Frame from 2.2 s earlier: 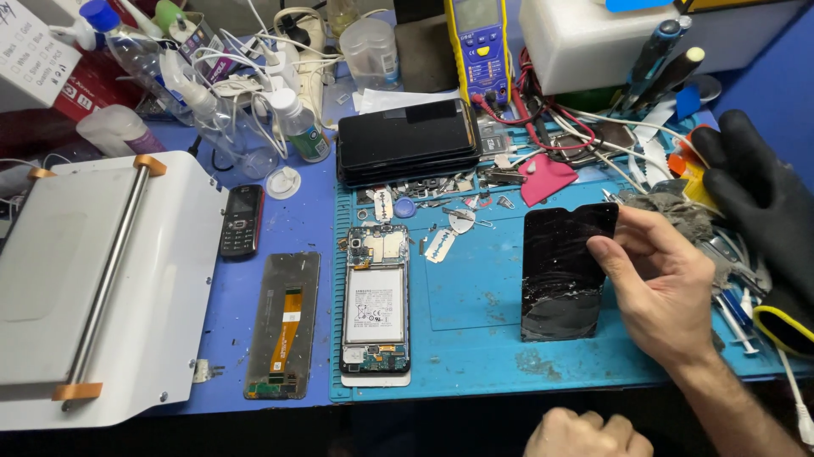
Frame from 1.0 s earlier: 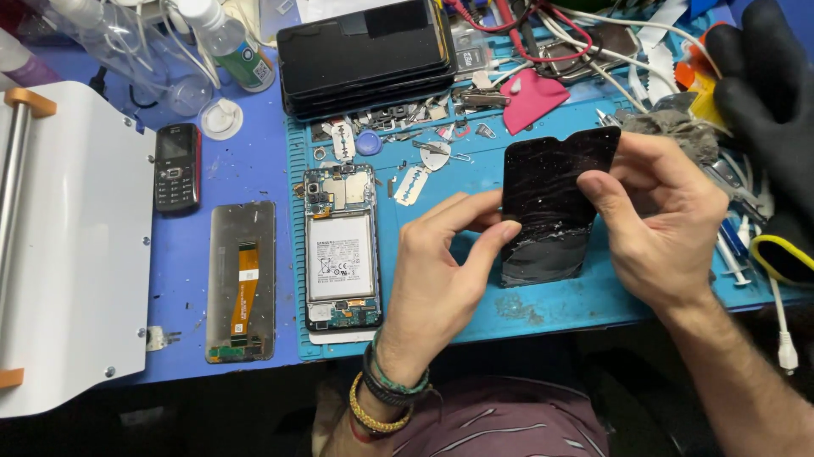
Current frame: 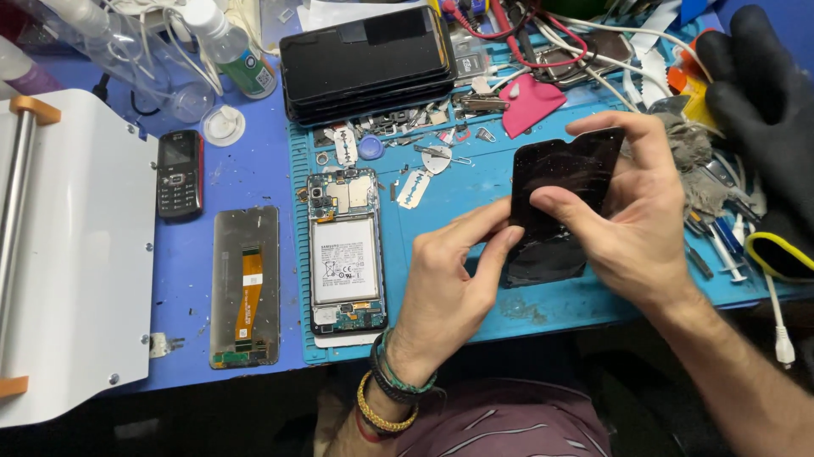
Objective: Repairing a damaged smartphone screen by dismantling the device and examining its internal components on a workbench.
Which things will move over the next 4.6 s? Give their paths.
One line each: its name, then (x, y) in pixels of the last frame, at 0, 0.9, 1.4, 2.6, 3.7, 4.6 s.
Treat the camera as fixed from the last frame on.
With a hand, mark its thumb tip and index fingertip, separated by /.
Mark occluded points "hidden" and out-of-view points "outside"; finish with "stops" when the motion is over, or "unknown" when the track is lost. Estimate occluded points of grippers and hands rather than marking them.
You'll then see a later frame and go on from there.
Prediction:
cracked black phone screen: (557, 207) (559, 217) (562, 219) (559, 222) (567, 221) (568, 222)
left hand: (512, 239)/(518, 201) (516, 244)/(527, 215) (517, 248)/(529, 215) (516, 242)/(523, 219) (522, 248)/(531, 217) (528, 250)/(530, 225)
right hand: (540, 204)/(586, 124) (553, 242)/(573, 151) (542, 249)/(558, 178) (554, 246)/(556, 198) (563, 240)/(560, 205) (607, 179)/(605, 191)

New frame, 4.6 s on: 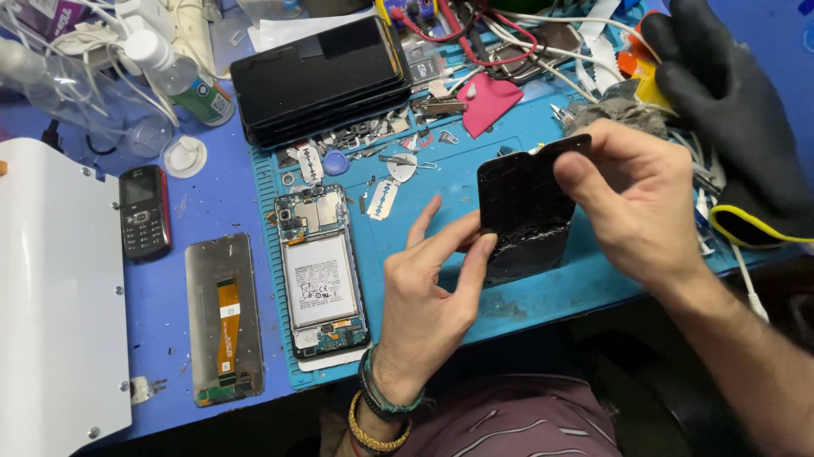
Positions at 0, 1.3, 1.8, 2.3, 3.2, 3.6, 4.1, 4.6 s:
right hand: (559, 165)/(560, 176) (570, 228)/(570, 222) (568, 212)/(567, 198) (568, 190)/(569, 179) (585, 195)/(579, 194) (577, 211)/(562, 158) (615, 117)/(577, 115) (605, 164)/(590, 127)

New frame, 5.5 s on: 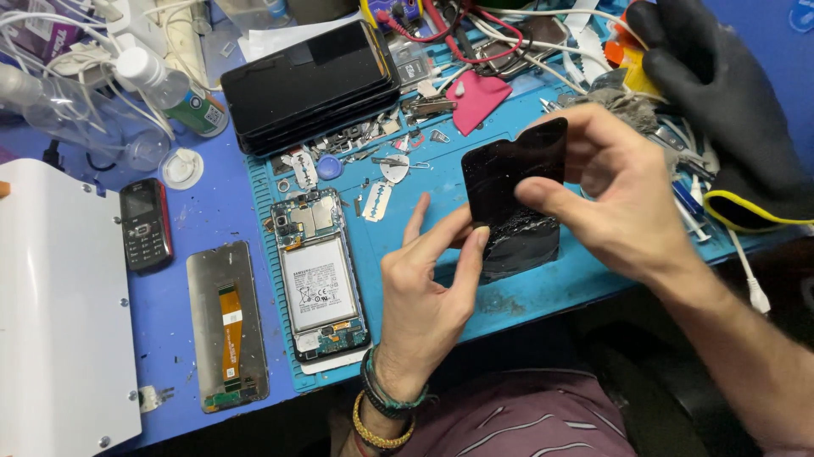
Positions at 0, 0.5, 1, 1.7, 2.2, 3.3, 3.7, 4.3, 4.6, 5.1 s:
right hand: (528, 199)/(533, 139) (611, 122)/(603, 94) (618, 93)/(578, 104) (495, 199)/(516, 69) (525, 161)/(511, 100) (455, 177)/(460, 157) (587, 36)/(556, 43) (633, 88)/(592, 87) (639, 148)/(578, 153) (562, 198)/(553, 185)

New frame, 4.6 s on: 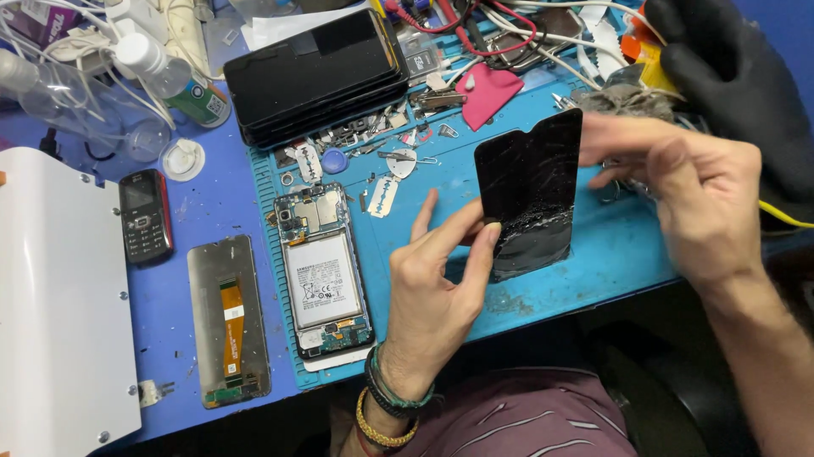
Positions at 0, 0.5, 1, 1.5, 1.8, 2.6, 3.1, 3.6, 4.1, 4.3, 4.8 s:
right hand: (661, 146)/(594, 150) (575, 196)/(565, 183) (588, 201)/(578, 204) (589, 238)/(574, 177) (574, 215)/(572, 198) (572, 233)/(564, 209) (570, 228)/(561, 204) (568, 229)/(561, 208) (558, 221)/(552, 211) (562, 236)/(552, 213) (558, 234)/(549, 216)

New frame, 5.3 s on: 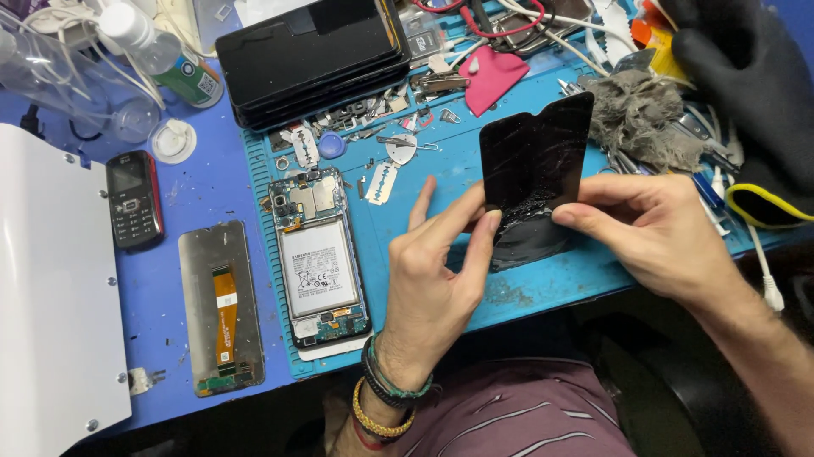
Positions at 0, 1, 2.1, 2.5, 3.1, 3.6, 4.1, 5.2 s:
left hand: (493, 225)/(491, 184) (488, 211)/(494, 180) (498, 253)/(499, 200) (496, 222)/(491, 205) (501, 233)/(499, 207) (504, 204)/(507, 210) (512, 204)/(512, 202) (521, 210)/(518, 205)

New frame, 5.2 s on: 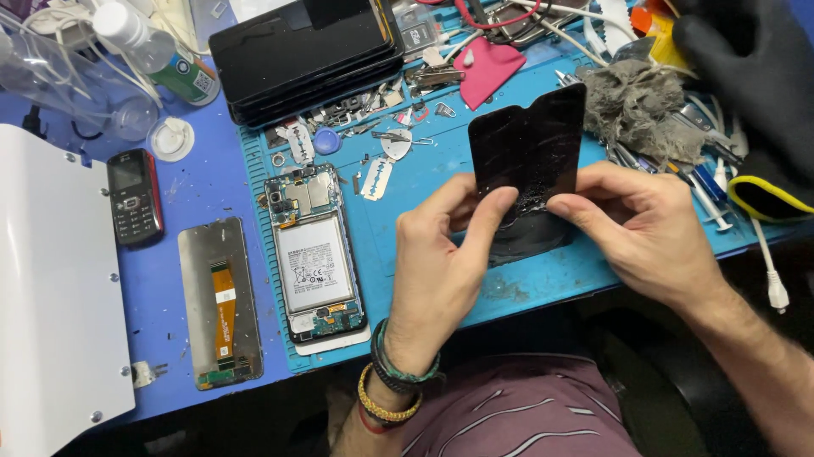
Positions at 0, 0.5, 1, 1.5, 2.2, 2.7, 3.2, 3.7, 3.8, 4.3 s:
left hand: (508, 203)/(506, 198) (518, 236)/(501, 187) (511, 206)/(505, 197) (539, 229)/(516, 186) (555, 241)/(507, 176) (528, 218)/(509, 169) (523, 209)/(505, 173) (508, 184)/(505, 182) (518, 194)/(500, 183) (554, 232)/(515, 179)
right hand: (561, 213)/(557, 202) (573, 213)/(568, 198) (542, 232)/(540, 187) (545, 208)/(539, 185) (546, 195)/(532, 176) (561, 180)/(538, 176) (545, 233)/(532, 176) (538, 228)/(528, 178) (537, 248)/(525, 180) (535, 221)/(527, 178)

